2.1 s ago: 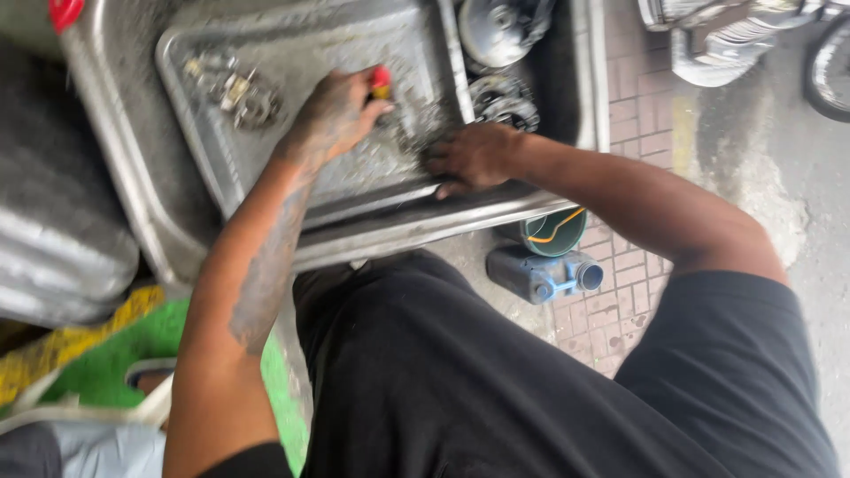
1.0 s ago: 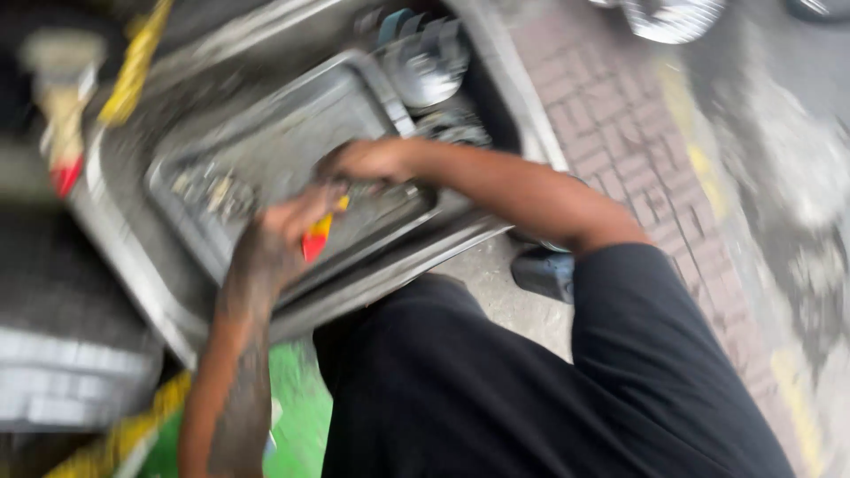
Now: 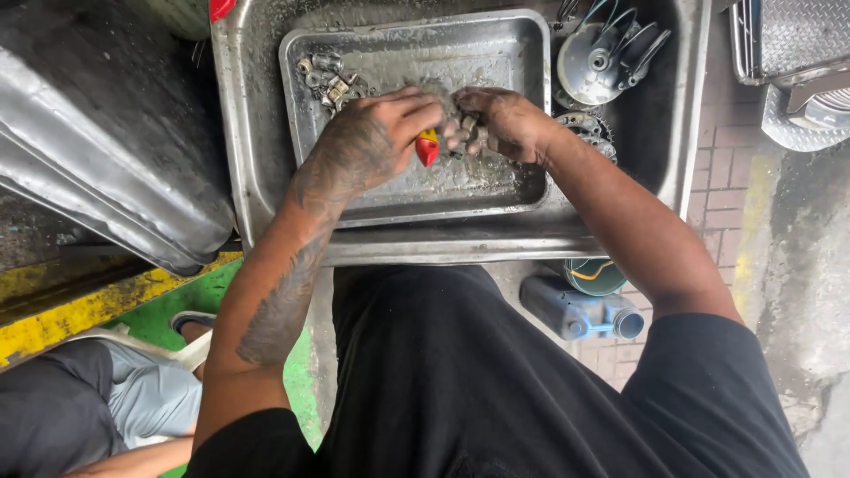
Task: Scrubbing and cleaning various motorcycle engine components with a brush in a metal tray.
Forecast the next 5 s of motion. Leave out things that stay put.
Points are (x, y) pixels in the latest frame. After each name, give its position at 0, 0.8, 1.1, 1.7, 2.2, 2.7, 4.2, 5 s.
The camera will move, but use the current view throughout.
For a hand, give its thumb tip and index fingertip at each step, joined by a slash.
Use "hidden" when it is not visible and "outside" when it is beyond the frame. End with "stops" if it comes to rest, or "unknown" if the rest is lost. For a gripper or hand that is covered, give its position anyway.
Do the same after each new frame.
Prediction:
brush with red and yellow handle: (428, 138) (430, 147) (401, 146) (355, 151) (472, 146) (470, 183) (306, 216) (311, 145)
handful of small metal rollers: (465, 130) (464, 115) (432, 118) (394, 71) (394, 71) (394, 71) (394, 71) hidden
left hand: (435, 134)/(449, 127) (429, 140)/(449, 134) (404, 144)/(410, 139) (352, 159)/(364, 143) (472, 150)/(478, 146) (462, 164)/(483, 162) (323, 212)/(321, 214) (319, 126)/(329, 94)
right hand: (468, 97)/(450, 106) (454, 85)/(435, 101) (422, 94)/(404, 111) (482, 164)/(476, 158) (548, 197)/(546, 205) (471, 104)/(466, 129) (584, 71)/outside (488, 131)/(448, 80)

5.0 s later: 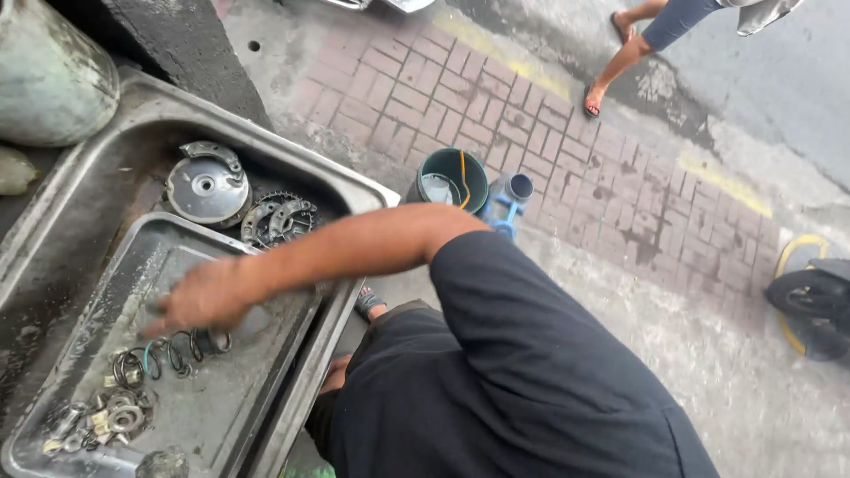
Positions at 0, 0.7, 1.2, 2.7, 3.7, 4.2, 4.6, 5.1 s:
brush with red and yellow handle: (162, 466) (267, 458) outside (261, 475) (261, 469) outside (264, 473) (262, 476)
shiny round pulley disc: (207, 190) hidden hidden (131, 344) (135, 336) stops
greasy round pulley hub: hidden hidden hidden (179, 203) (161, 427) (183, 411) stops
dark toothed clutch assembly: (280, 222) (280, 222) (280, 222) (280, 222) (280, 222) (280, 222) (267, 215) (258, 204)
left hand: (147, 450)/(121, 425) outside/(262, 467) outside (266, 467)/outside (256, 471)/(240, 475) outside (259, 471)/(242, 477) outside
right hand: (217, 306)/(138, 333) (216, 157)/(194, 157) unknown

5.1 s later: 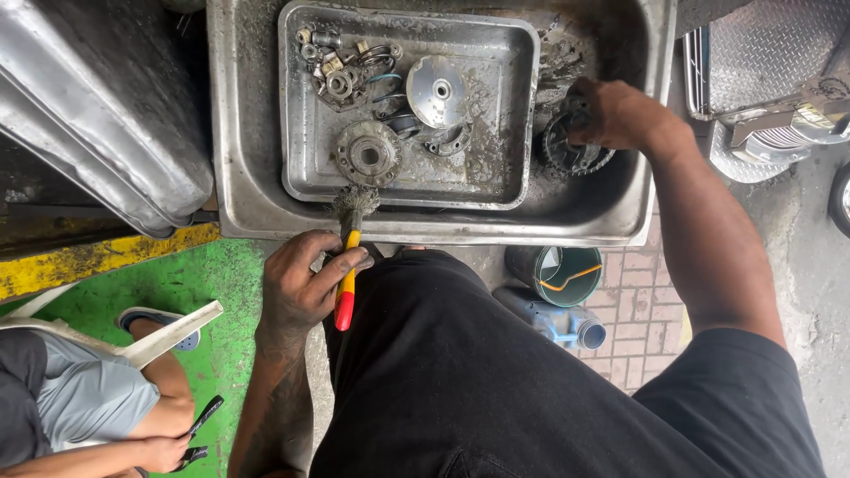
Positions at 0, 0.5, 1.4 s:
brush with red and yellow handle: (351, 255) (357, 234) outside
dark toothed clutch assembly: (575, 141) (424, 167) (418, 159)
left hand: (359, 254)/(364, 246) (370, 241)/(366, 226) outside
right hand: (570, 143)/(573, 118) (404, 168)/(408, 132) (547, 192)/(558, 162)

